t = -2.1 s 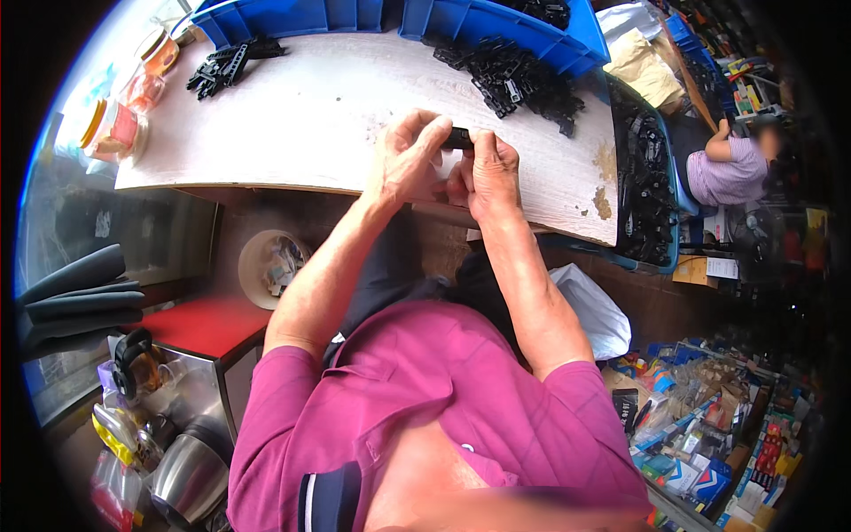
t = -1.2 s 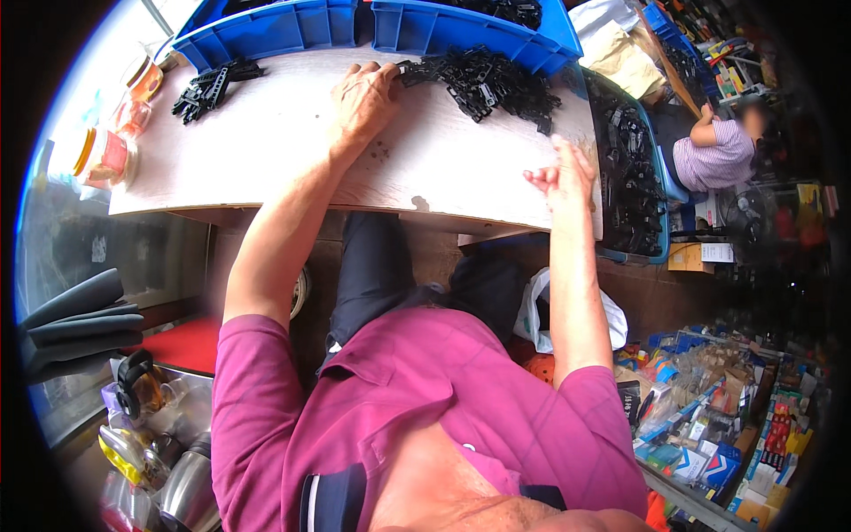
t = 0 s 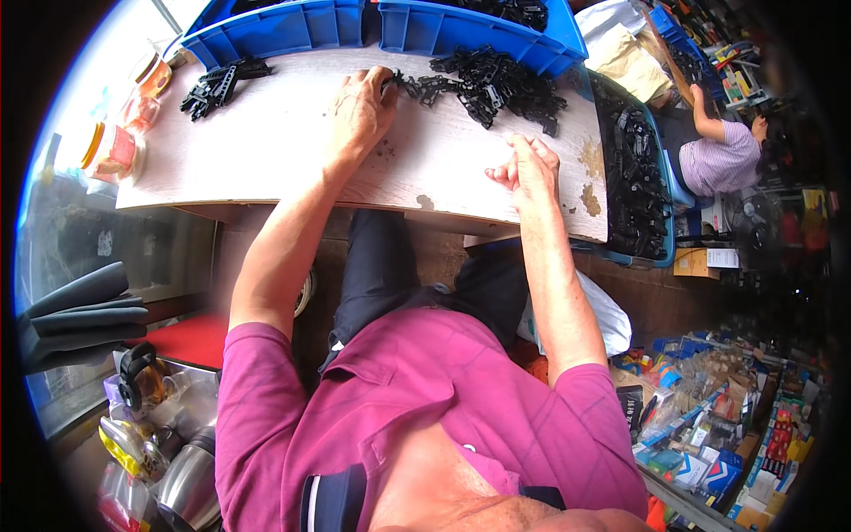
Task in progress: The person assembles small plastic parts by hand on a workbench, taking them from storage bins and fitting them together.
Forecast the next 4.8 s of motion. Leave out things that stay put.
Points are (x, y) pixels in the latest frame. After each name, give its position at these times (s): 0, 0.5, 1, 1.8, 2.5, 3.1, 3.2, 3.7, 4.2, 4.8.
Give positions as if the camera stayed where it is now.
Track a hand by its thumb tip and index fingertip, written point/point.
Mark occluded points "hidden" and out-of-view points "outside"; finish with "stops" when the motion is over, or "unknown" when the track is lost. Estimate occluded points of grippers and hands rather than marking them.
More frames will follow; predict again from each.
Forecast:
small black frame clip: hidden hidden hidden hidden hidden (440, 115) (455, 129) (466, 149) (453, 151) (458, 152)
short black plastic cap: (399, 78) (384, 76) (389, 77) (391, 76) (374, 76) stops
left hand: (393, 86)/(389, 76) (381, 87)/(377, 76) (382, 89)/(381, 80) (386, 93)/(377, 82) (414, 106)/(412, 91) (436, 121)/(433, 118) (448, 133)/(449, 133) (455, 143)/(456, 147) (241, 89)/(230, 79) (267, 107)/(257, 104)
right hand: (510, 137)/(511, 144) (511, 139)/(512, 145) (512, 140)/(512, 146) (515, 142)/(513, 149) (515, 141)/(513, 148) (497, 139)/(494, 140) (485, 140)/(482, 139) (474, 145)/(473, 147) (474, 148)/(475, 154) (475, 146)/(478, 157)

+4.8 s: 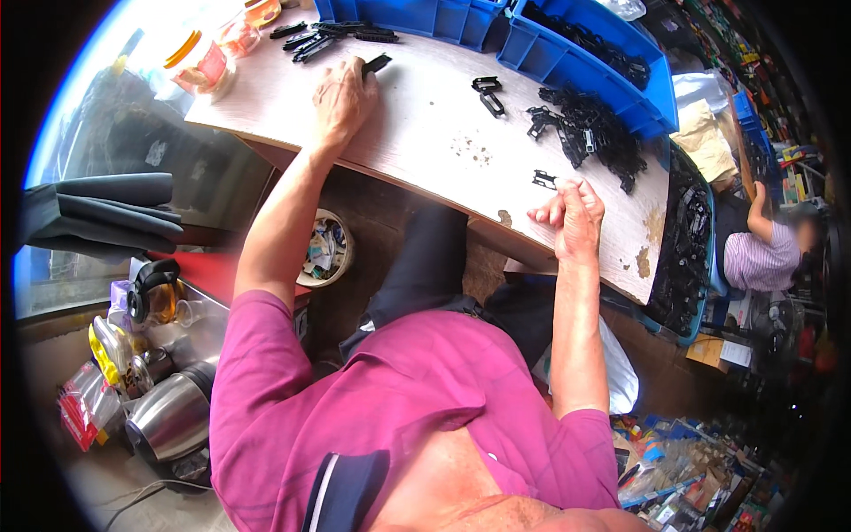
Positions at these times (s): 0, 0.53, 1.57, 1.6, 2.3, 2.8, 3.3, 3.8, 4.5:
black plastic housing: (372, 66) (516, 169) (515, 174) (515, 174) (505, 174) (460, 131) (446, 104) (475, 125) (499, 152)
short black plastic cap: (492, 104) (492, 104) (492, 104) (492, 104) (492, 104) (492, 104) (491, 110) (490, 146) (516, 152)
left hand: (372, 76)/(363, 69) (514, 182)/(521, 167) (515, 186)/(526, 168) (515, 186)/(525, 168) (524, 178)/(522, 169) (472, 142)/(463, 125) (460, 112)/(452, 101) (488, 132)/(480, 116) (496, 163)/(500, 144)
right hand: (561, 180)/(560, 190) (562, 171)/(559, 181) (547, 174)/(546, 184) (548, 174)/(547, 184) (535, 174)/(540, 181) (511, 122)/(519, 127) (494, 121)/(505, 126) (496, 149)/(496, 157) (535, 148)/(532, 159)

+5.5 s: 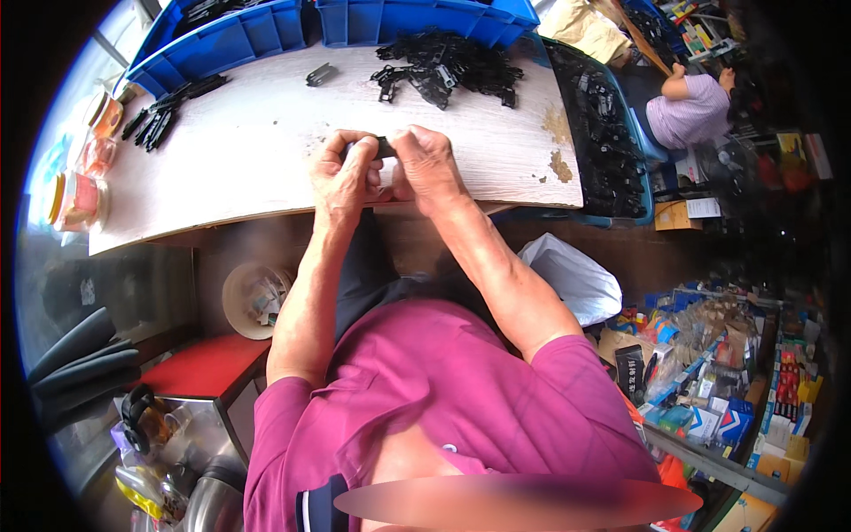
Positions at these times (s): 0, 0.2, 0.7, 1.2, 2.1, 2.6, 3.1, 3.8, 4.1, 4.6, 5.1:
black plastic housing: (378, 148) (400, 146) hidden hidden hidden hidden hidden hidden hidden hidden hidden
black plastic housing: (206, 86) (206, 86) (206, 86) (206, 86) (206, 86) (221, 93) (223, 116) (374, 145) (362, 153) (284, 136) (279, 135)
small black frame clip: (387, 89) (387, 89) (403, 98) (418, 107) (422, 127) (407, 129) (411, 131) (398, 137) hidden hidden hidden
left hand: (370, 139)/(373, 143) (377, 130)/(377, 130) (392, 101)/(390, 87) (409, 109)/(403, 86) (336, 82)/(319, 66) (234, 95)/(227, 88) (231, 123)/(221, 116) (385, 158)/(391, 137) (389, 147)/(390, 131) (304, 133)/(294, 122) (303, 138)/(291, 123)
right hand: (390, 131)/(393, 154) (425, 130)/(422, 149) (600, 110)/(586, 120) (418, 125)/(420, 117) (434, 119)/(434, 129) (425, 121)/(429, 130) (428, 124)/(431, 133) (407, 128)/(411, 136) (400, 134)/(407, 143) (368, 101)/(375, 96) (334, 82)/(336, 77)

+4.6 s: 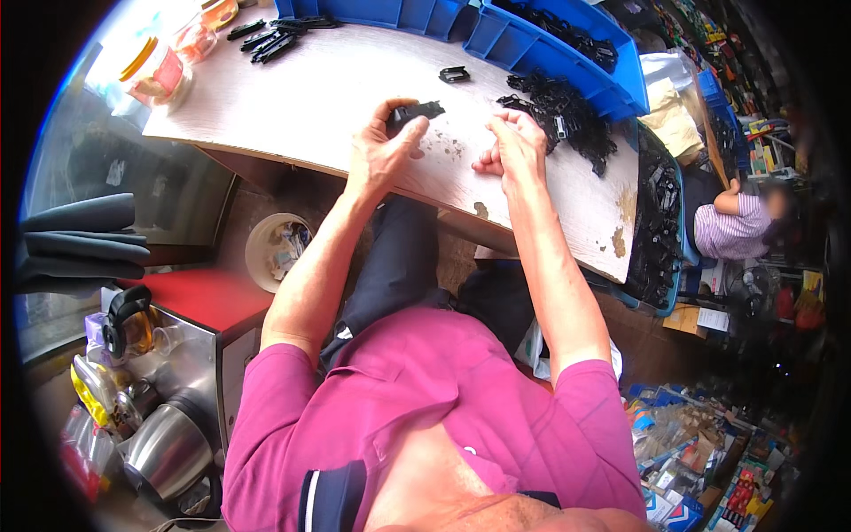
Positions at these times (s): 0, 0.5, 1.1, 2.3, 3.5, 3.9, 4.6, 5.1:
black plastic housing: (415, 114) (406, 106) (440, 113) (479, 156) (508, 177) (565, 185) hidden hidden
short black plastic cap: (455, 74) (456, 73) (457, 144) (493, 156) hidden hidden hidden hidden
left hand: (427, 120)/(418, 105) (426, 124)/(418, 105) (451, 124)/(443, 107) (466, 163)/(475, 141) (476, 154)/(476, 163) (479, 164)/(481, 161) (483, 175)/(483, 174) (308, 28)/(275, 9)
right hand: (489, 118)/(494, 116) (460, 85)/(462, 82) (463, 128)/(459, 138) (512, 142)/(499, 158) (505, 156)/(493, 177) (566, 175)/(554, 192) (627, 198)/(620, 201) (592, 196)/(587, 198)

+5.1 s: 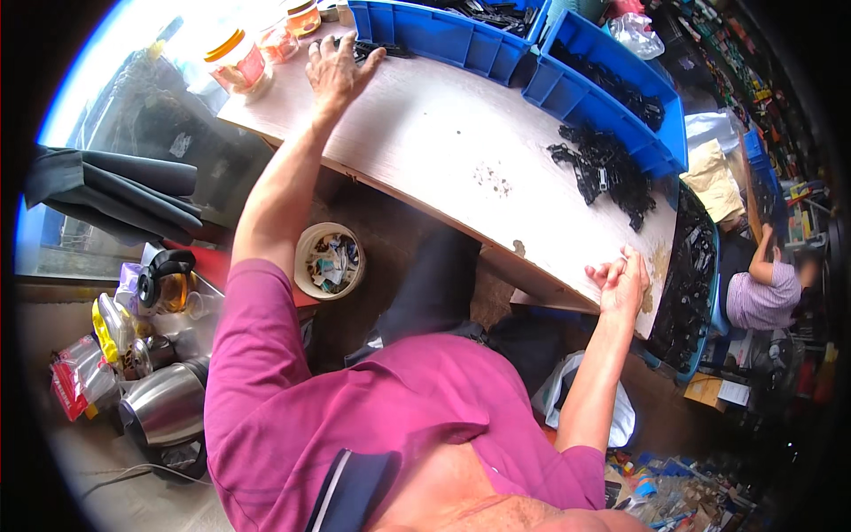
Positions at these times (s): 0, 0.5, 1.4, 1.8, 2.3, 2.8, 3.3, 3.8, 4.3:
black plastic housing: hidden hidden (416, 114) (416, 114) (416, 114) (433, 111) (471, 130) (481, 142) (547, 207)
small black frame clip: hidden hidden hidden (548, 165) (582, 222) (571, 222) (572, 222) (574, 225) (570, 213)
small black frame clip: hidden hidden (565, 164) (556, 164) (539, 152) stops
small black frame clip: hidden hidden (572, 165) (562, 165) (554, 156) stops
bunch of black plastic housings: (354, 51) (386, 62) (396, 79) stops
left hand: (388, 55)/(360, 31) (396, 63)/(380, 47) (551, 167)/(555, 157) (546, 171)/(552, 158) (562, 226)/(576, 218) (441, 120)/(436, 101) (476, 135)/(474, 104) (475, 149)/(470, 135) (544, 218)/(546, 204)
right hand: (627, 251)/(622, 253) (627, 250)/(622, 257) (622, 249)/(618, 251) (620, 243)/(614, 248) (587, 218)/(585, 221) (587, 223)/(584, 228) (588, 223)/(586, 230) (590, 225)/(587, 232) (588, 213)/(583, 220)

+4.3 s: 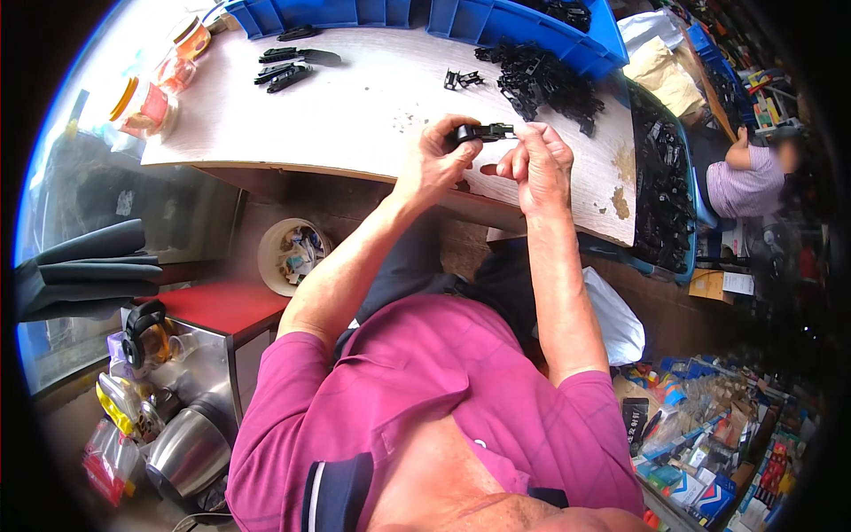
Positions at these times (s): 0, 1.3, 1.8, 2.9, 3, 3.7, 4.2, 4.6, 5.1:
black plastic housing: (289, 80) (289, 80) (289, 80) (289, 80) (289, 80) (309, 90) (363, 103) (451, 141) (445, 148)
small black frame clip: (453, 81) (458, 82) hidden (483, 123) (481, 123) (485, 145) (492, 147) (478, 139) hidden
left hand: (476, 145)/(475, 130) (459, 87)/(450, 80) (472, 95)/(474, 84) (475, 133)/(471, 121) (478, 138)/(472, 124) (331, 91)/(312, 84) (364, 114)/(357, 100) (454, 154)/(458, 136) (465, 148)/(462, 140)
right hand: (521, 126)/(519, 135) (501, 139)/(506, 145) (509, 126)/(493, 136) (489, 134)/(492, 142) (489, 134)/(493, 140) (501, 136)/(505, 146) (509, 140)/(511, 152) (495, 131)/(498, 138) (475, 140)/(484, 148)

